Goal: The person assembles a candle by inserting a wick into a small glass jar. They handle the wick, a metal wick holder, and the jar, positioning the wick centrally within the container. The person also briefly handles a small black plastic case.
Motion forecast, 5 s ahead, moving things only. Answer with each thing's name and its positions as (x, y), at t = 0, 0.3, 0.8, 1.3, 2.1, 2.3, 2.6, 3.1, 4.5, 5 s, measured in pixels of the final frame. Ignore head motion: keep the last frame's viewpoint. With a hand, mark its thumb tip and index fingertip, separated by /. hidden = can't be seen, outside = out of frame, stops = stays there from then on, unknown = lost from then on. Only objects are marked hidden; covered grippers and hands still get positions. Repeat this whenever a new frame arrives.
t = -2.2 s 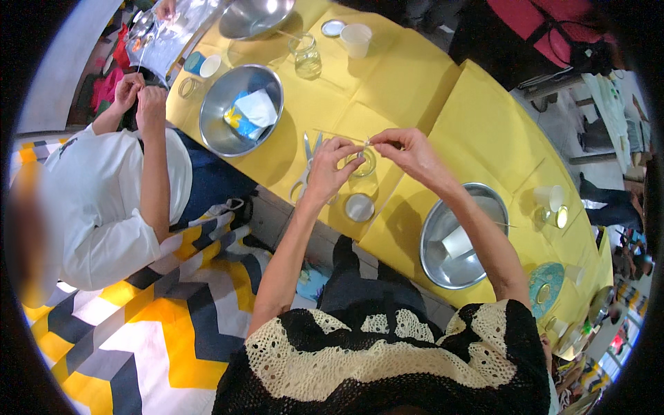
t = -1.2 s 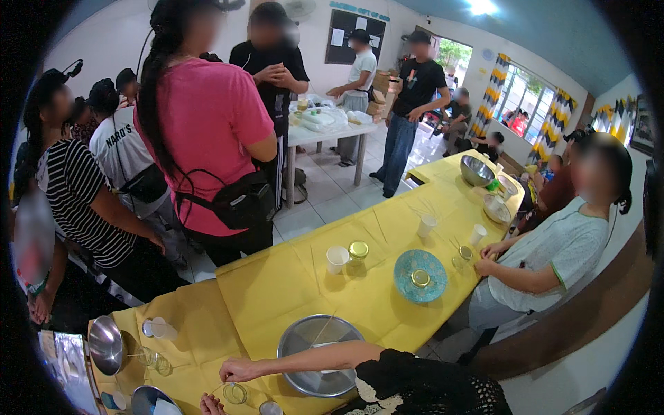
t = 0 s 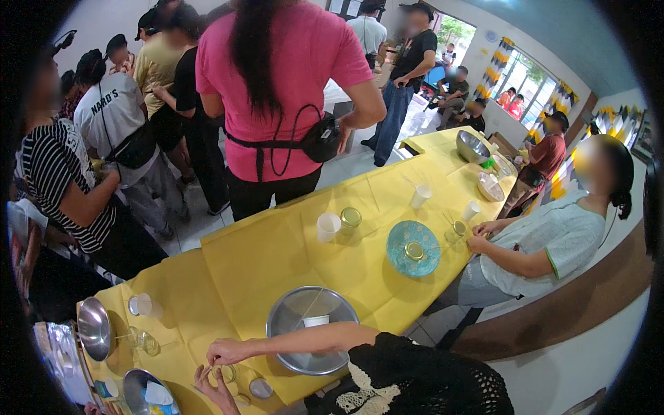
thin wooden stick with candle wick: (212, 367) (211, 368) (211, 369) (219, 373) (222, 372) (222, 371) (224, 373) (223, 371) stops
left hand: (219, 372)/(209, 368) (220, 377)/(213, 374) (228, 372)/(218, 368) (224, 379)/(215, 376) (210, 383)/(213, 381) (210, 381)/(214, 380) (208, 381)/(214, 381) (206, 379)/(212, 381) outside (414, 411)/(417, 411)
right hand: (215, 363)/(213, 362) (214, 361)/(211, 362) (219, 361)/(218, 360) (229, 363)/(226, 362) (235, 366)/(230, 362) (233, 366)/(226, 360) (233, 366)/(230, 359) (233, 366)/(231, 359) outside (406, 401)/(402, 404)

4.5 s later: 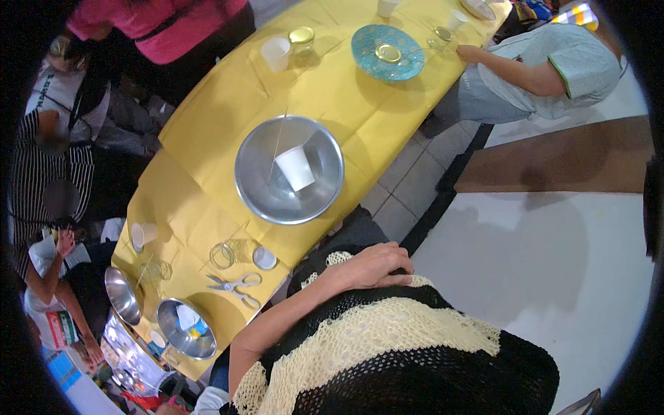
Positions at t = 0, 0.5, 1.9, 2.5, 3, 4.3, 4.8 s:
left hand: (410, 282)/(406, 273) (425, 257)/(429, 256) (335, 255)/(342, 241) (431, 200)/(424, 190) (431, 194)/(424, 189) (398, 221)/(417, 206) (388, 236)/(418, 218)
right hand: (415, 277)/(416, 274) (418, 243)/(416, 246) (415, 168)/(402, 178) (441, 200)/(430, 199) (457, 181)/(452, 174) (468, 257)/(444, 244) (444, 233)/(445, 210)

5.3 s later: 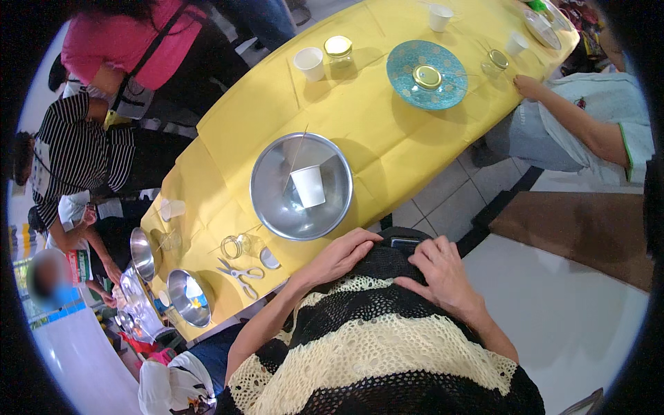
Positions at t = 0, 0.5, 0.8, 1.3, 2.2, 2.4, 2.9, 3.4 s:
black plastic case: hidden hidden hidden hidden (355, 260) (395, 222) (398, 147) (301, 145)
left hand: (372, 250)/(378, 239) (366, 256)/(366, 248) (349, 258)/(347, 252) (348, 266)/(346, 263) (350, 255)/(346, 259) (360, 248)/(354, 256) (393, 221)/(379, 226) (299, 212)/(264, 151)
right hand: (404, 280)/(412, 263) (409, 277)/(409, 260) (405, 256)/(409, 247) (375, 306)/(380, 293) (389, 268)/(378, 257) (422, 198)/(402, 182) (378, 98)/(355, 76) (313, 93)/(300, 104)

